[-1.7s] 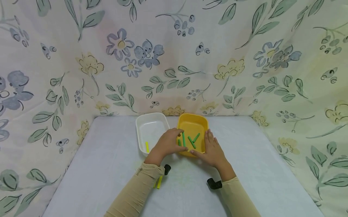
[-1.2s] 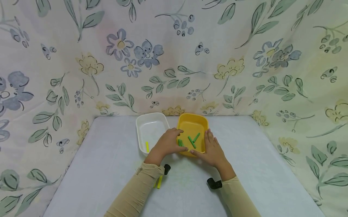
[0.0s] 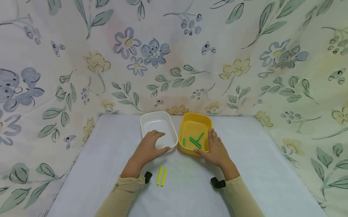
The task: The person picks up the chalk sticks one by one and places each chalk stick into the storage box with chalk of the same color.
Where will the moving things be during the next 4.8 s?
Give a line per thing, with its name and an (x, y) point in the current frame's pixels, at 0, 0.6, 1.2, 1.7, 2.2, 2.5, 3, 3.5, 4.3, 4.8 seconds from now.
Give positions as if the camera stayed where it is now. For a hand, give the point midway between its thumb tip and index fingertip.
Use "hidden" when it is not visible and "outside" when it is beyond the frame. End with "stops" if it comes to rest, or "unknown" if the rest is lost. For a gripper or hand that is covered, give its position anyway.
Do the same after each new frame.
left hand: (167, 143) (154, 143) (158, 152) (159, 166) (160, 173) (159, 174) (160, 175) stops

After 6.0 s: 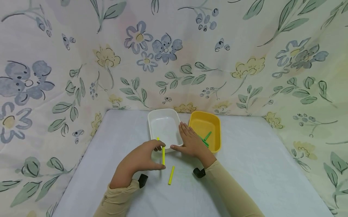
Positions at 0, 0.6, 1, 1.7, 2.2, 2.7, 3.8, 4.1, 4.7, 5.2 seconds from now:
yellow chalk stick: (164, 156) (160, 144) (160, 142) (159, 138) (177, 139) stops
left hand: (165, 157) (161, 145) (161, 143) (160, 139) (159, 140) (160, 148) (164, 163) (165, 165) (167, 171) (169, 174)

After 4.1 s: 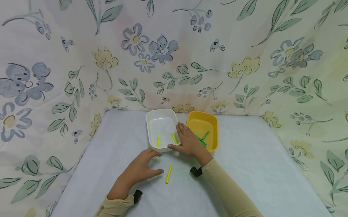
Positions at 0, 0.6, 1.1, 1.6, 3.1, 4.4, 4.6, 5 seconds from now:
yellow chalk stick: (169, 174) (169, 174) (169, 174) (169, 174) (168, 173) (166, 169) (166, 168) (165, 165)
left hand: (162, 164) (164, 170) (166, 173) (168, 175) (167, 176) (166, 171) (166, 170) (166, 167)

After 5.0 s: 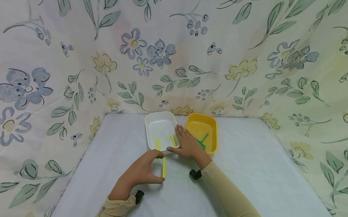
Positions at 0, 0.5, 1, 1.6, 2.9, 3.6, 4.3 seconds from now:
yellow chalk stick: (164, 168) (161, 163) (157, 154) (156, 150) (156, 141) (157, 143) (160, 134)
left hand: (164, 169) (161, 165) (157, 156) (156, 151) (156, 142) stops

